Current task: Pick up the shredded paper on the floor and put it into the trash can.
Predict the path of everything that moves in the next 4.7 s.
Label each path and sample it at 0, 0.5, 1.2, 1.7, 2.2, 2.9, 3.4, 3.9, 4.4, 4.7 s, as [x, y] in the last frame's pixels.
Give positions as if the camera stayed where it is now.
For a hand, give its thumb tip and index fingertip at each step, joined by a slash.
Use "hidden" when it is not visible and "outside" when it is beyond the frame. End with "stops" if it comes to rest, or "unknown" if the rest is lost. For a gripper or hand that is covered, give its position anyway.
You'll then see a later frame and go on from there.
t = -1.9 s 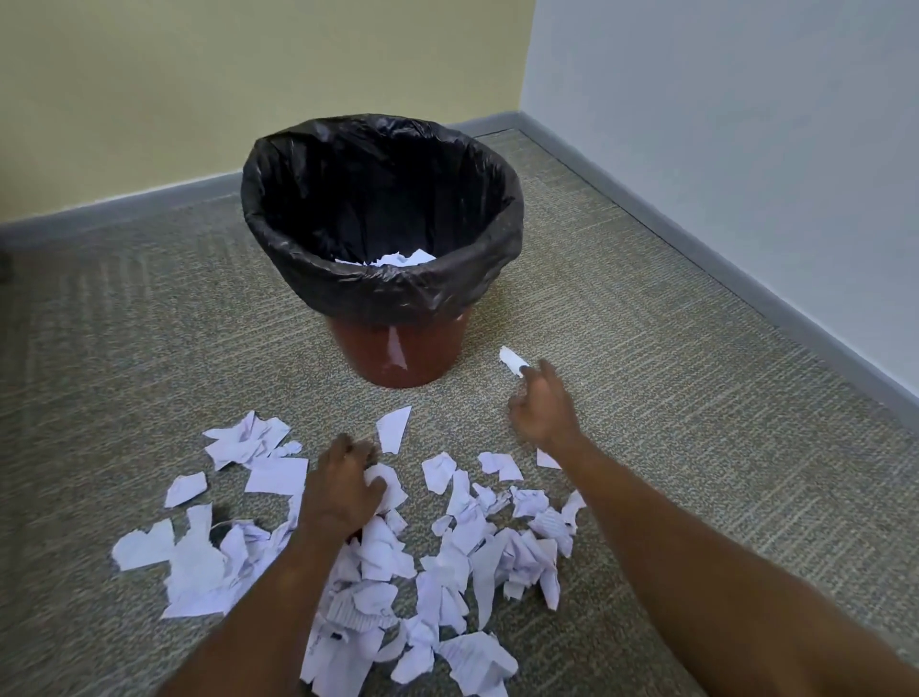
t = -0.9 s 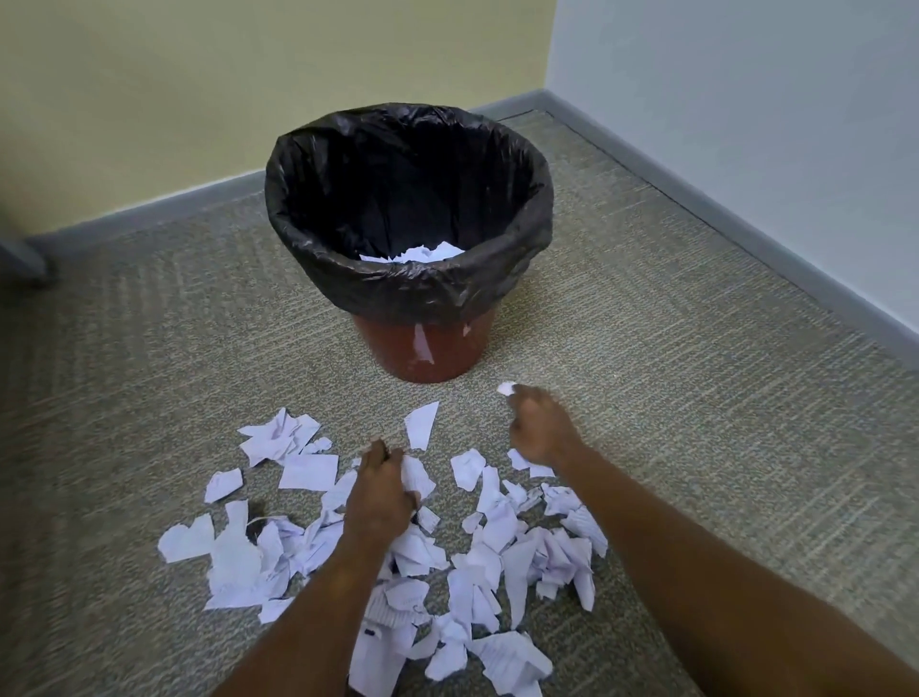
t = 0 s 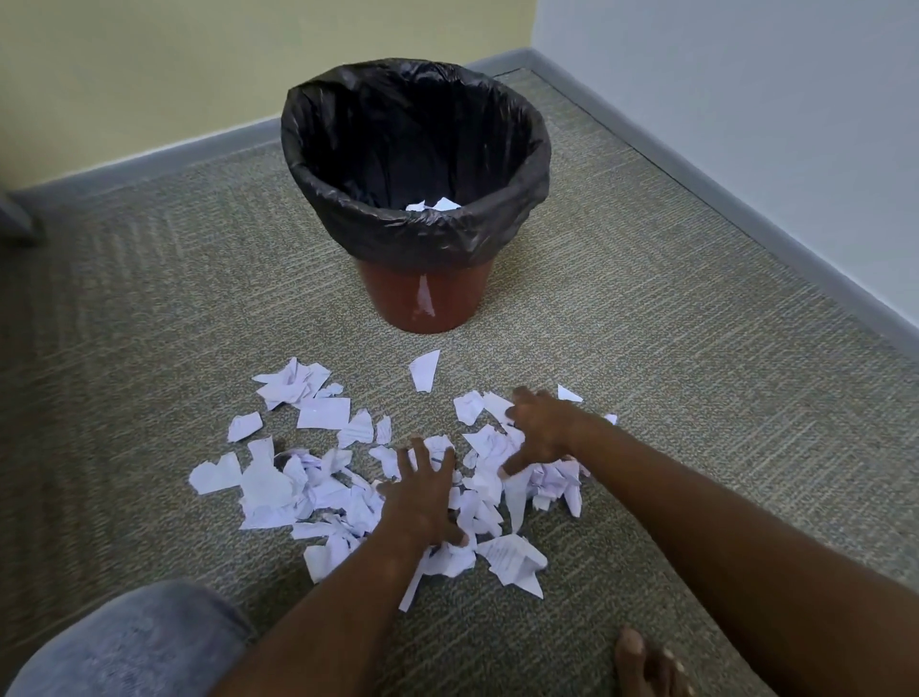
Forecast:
bunch of white paper scraps: [528, 474] [508, 456] [517, 422] [500, 278] [438, 133] hidden hidden hidden hidden hidden
bunch of white paper scraps: [457, 503] [471, 491] [472, 451] [456, 404] [435, 391] [396, 96] hidden hidden hidden hidden
bunch of white paper scraps: hidden hidden hidden [506, 417] [506, 417] [506, 417] [506, 417] [498, 420] [470, 437] [479, 445]
bunch of white paper scraps: [304, 489] [304, 489] [304, 489] [304, 489] [304, 489] [304, 489] [304, 489] [304, 489] [360, 464] [366, 462]
left hand: [466, 540]/[446, 446] [462, 497]/[461, 475] [458, 460]/[455, 467] [461, 410]/[448, 418] [440, 398]/[428, 407] [402, 112]/[403, 95] [383, 51]/[376, 98] [326, 379]/[301, 392] [397, 494]/[351, 434] [378, 478]/[368, 442]
right hand: [503, 471]/[509, 412] [517, 481]/[510, 452] [517, 409]/[520, 402] [490, 269]/[472, 250] [449, 100]/[444, 123] [589, 182]/[575, 176] [583, 361]/[594, 370] [497, 399]/[535, 385] [462, 440]/[462, 420] [455, 480]/[468, 430]

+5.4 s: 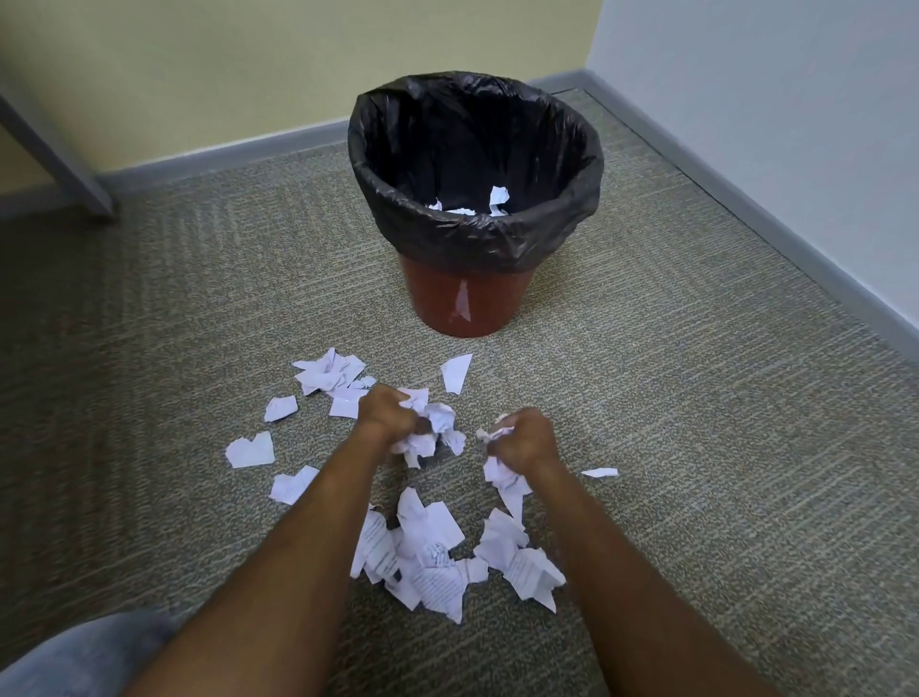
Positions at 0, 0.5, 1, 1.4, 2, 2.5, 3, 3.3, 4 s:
bunch of white paper scraps: [503, 463] [501, 316] [492, 141] hidden hidden hidden hidden hidden hidden
bunch of white paper scraps: [427, 427] [432, 405] [430, 396] [458, 299] [476, 168] hidden hidden hidden hidden
left hand: [432, 425]/[414, 418] [441, 413]/[426, 405] [448, 403]/[424, 393] [461, 332]/[450, 321] [498, 99]/[462, 130] [381, 282]/[387, 317] [460, 420]/[459, 376] [441, 478]/[437, 429] [437, 571]/[461, 525]
right hand: [492, 443]/[496, 433] [477, 317]/[467, 306] [487, 105]/[486, 121] [586, 136]/[570, 130] [595, 297]/[582, 292] [606, 410]/[612, 420] [475, 492]/[500, 452] [497, 490]/[496, 466] [479, 561]/[470, 535]

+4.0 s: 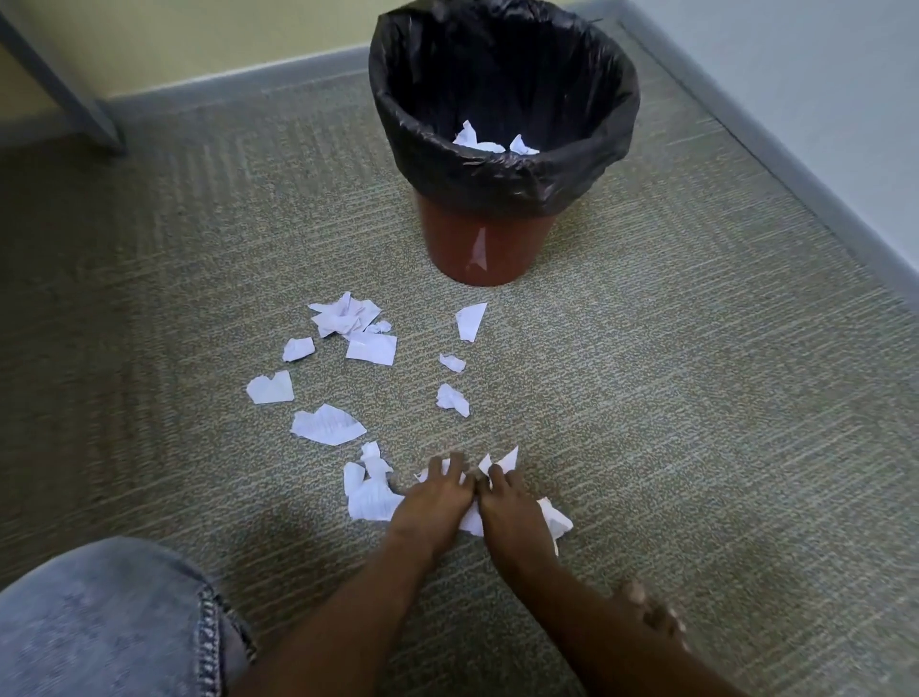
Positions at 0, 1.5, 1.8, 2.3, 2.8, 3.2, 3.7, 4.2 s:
bunch of white paper scraps: [503, 481] [586, 17] hidden hidden hidden hidden hidden hidden
bunch of white paper scraps: [448, 492] [483, 46] hidden hidden hidden hidden hidden hidden
left hand: [449, 502]/[472, 463] [505, 74]/[503, 72] [486, 51]/[463, 54] [368, 143]/[369, 154] [351, 195]/[357, 211] [347, 219]/[352, 233] [327, 246]/[332, 253] [319, 265]/[325, 275]
right hand: [489, 495]/[480, 472] [559, 56]/[563, 53] [578, 70]/[567, 72] [438, 253]/[434, 260] [346, 546]/[320, 512] [364, 559]/[356, 557] [258, 580]/[234, 571] [322, 486]/[318, 483]

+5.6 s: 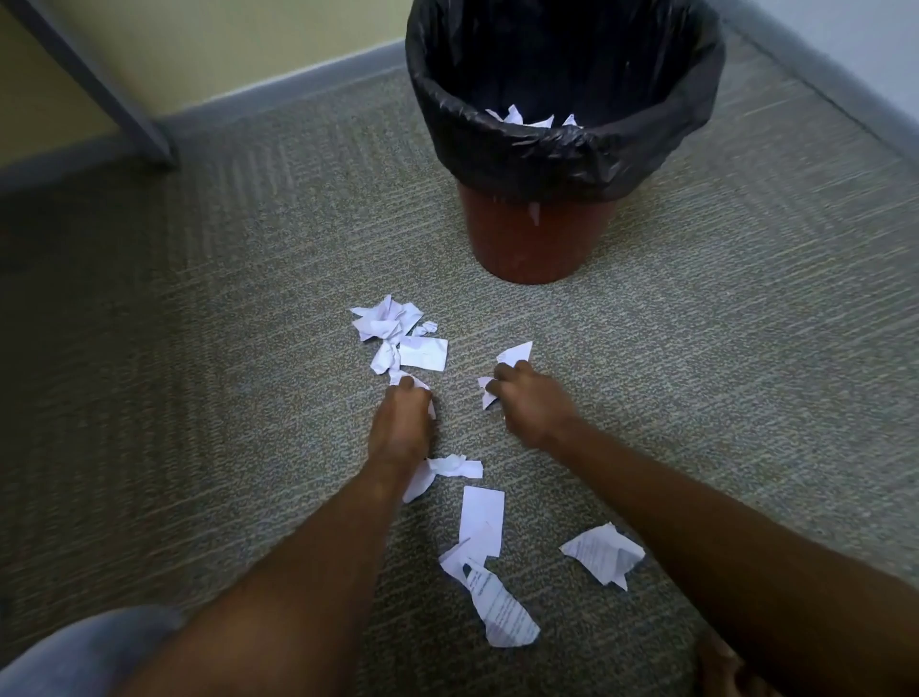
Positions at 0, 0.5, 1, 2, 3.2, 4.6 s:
bunch of white paper scraps: [500, 377] [510, 386] [529, 373] [507, 322] hidden hidden
bunch of white paper scraps: [388, 320] [388, 320] [395, 322] [438, 321] hidden hidden
bunch of white paper scraps: hidden hidden hidden hidden [413, 339] [413, 307]
left hand: [417, 409]/[424, 404] [450, 366]/[437, 331] [454, 373]/[429, 331] [441, 334]/[434, 325] [387, 227]/[375, 229] [421, 319]/[412, 291]
right hand: [506, 402]/[487, 382] [491, 393]/[508, 334] [503, 413]/[504, 377] [507, 318]/[502, 303] [490, 203]/[485, 206] [411, 450]/[413, 396]

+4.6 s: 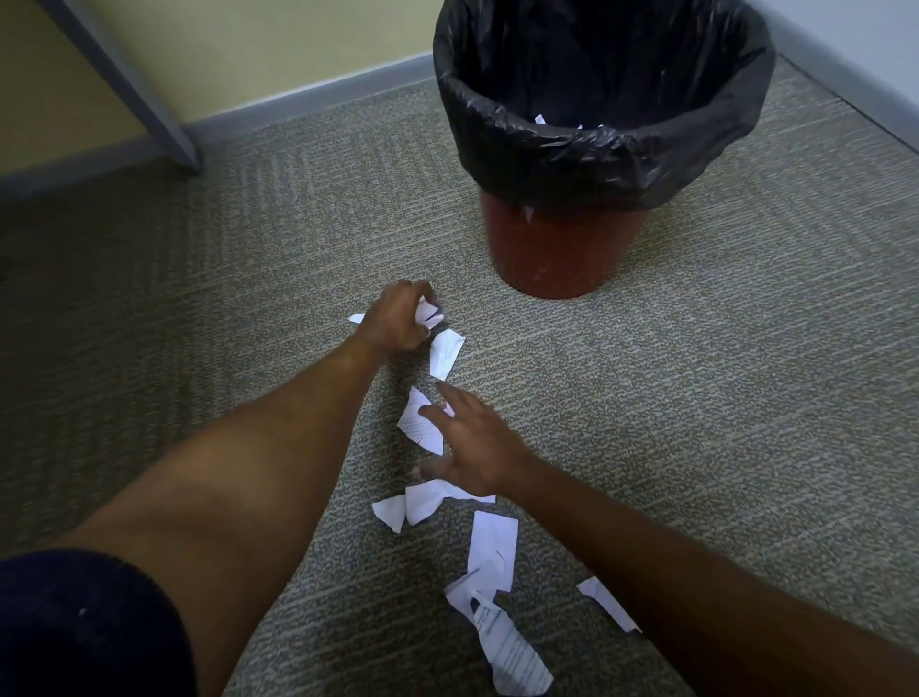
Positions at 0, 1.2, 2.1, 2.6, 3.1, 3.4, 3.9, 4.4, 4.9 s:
bunch of white paper scraps: [429, 316] [442, 336] [486, 202] outside hidden hidden hidden hidden hidden
bunch of white paper scraps: [435, 496] [463, 467] [573, 130] [641, 63] hidden hidden hidden hidden hidden
long torn paper scraps: [488, 592] [488, 592] [488, 592] [488, 592] [488, 592] [488, 592] [484, 609] [511, 492] [499, 484]
diamond-shaped paper scrap: [421, 421] [421, 421] [421, 421] [421, 421] [421, 421] [421, 421] [421, 421] [421, 421] [422, 484]
left hand: [436, 330]/[428, 301] [444, 337]/[427, 336] [477, 255]/[484, 243] outside/[551, 12] [363, 163]/[358, 187] [414, 335]/[391, 310] [422, 352]/[396, 310] [451, 411]/[431, 352] [399, 516]/[446, 442]
right hand: [419, 469]/[425, 411] [478, 490]/[463, 459] [554, 180]/[547, 171] [641, 27]/[639, 26] [483, 287]/[472, 291] [458, 539]/[443, 488] [503, 653]/[469, 606] [512, 512]/[498, 444] [488, 484]/[472, 452]

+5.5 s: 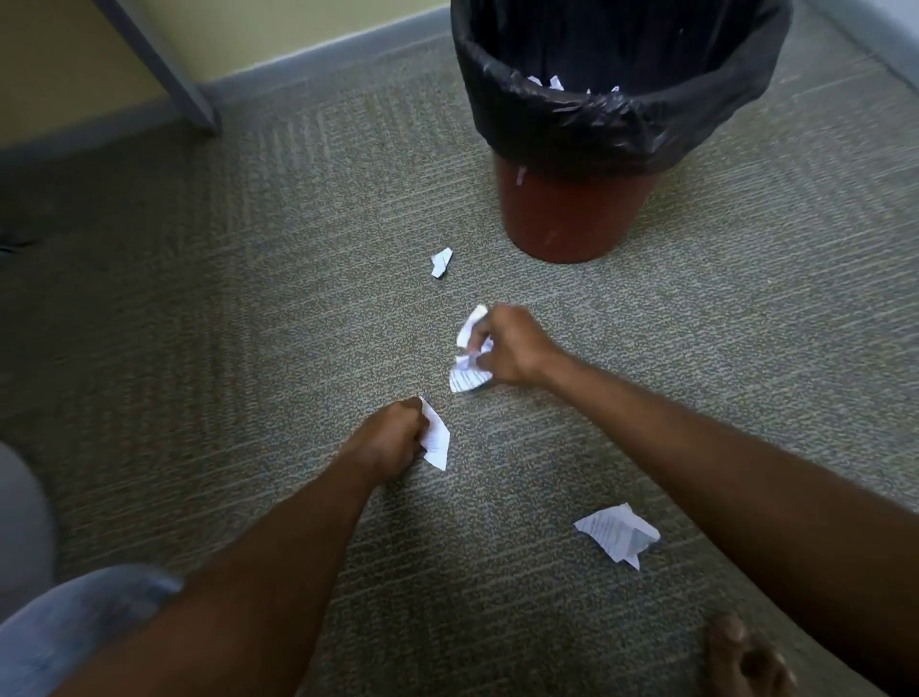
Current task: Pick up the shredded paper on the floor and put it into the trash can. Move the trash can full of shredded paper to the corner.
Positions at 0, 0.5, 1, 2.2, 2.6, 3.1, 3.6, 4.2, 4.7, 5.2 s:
long torn paper scraps: [471, 352] outside hidden hidden hidden hidden hidden hidden hidden hidden
diamond-shaped paper scrap: [434, 434] [483, 342] outside hidden hidden hidden hidden hidden hidden hidden
crumpled printed paper scrap: [619, 533] [619, 533] [619, 533] [626, 512] [591, 421] [537, 408] [533, 414] [545, 400] outside hidden
small triangular paper scrap: [407, 453] [407, 453] [407, 453] [411, 463] [405, 473] [434, 300] [464, 263] [435, 244] outside hidden
small white paper scrap: [441, 262] [441, 262] [441, 262] [441, 262] [441, 262] [441, 262] [461, 262] [433, 248] outside hidden
left hand: [412, 436]/[418, 437] [459, 345]/[466, 348] outside [402, 474]/[400, 470] [400, 467]/[403, 474] [428, 304]/[430, 316] [463, 264]/[455, 277] [436, 243]/[421, 235] outside outside
right hand: [469, 352]/[466, 348] [605, 15]/outside outside [601, 528]/[585, 516] [586, 410]/[585, 401] [532, 407]/[541, 396] [529, 404]/[521, 380] [535, 387]/[531, 373] outside outside

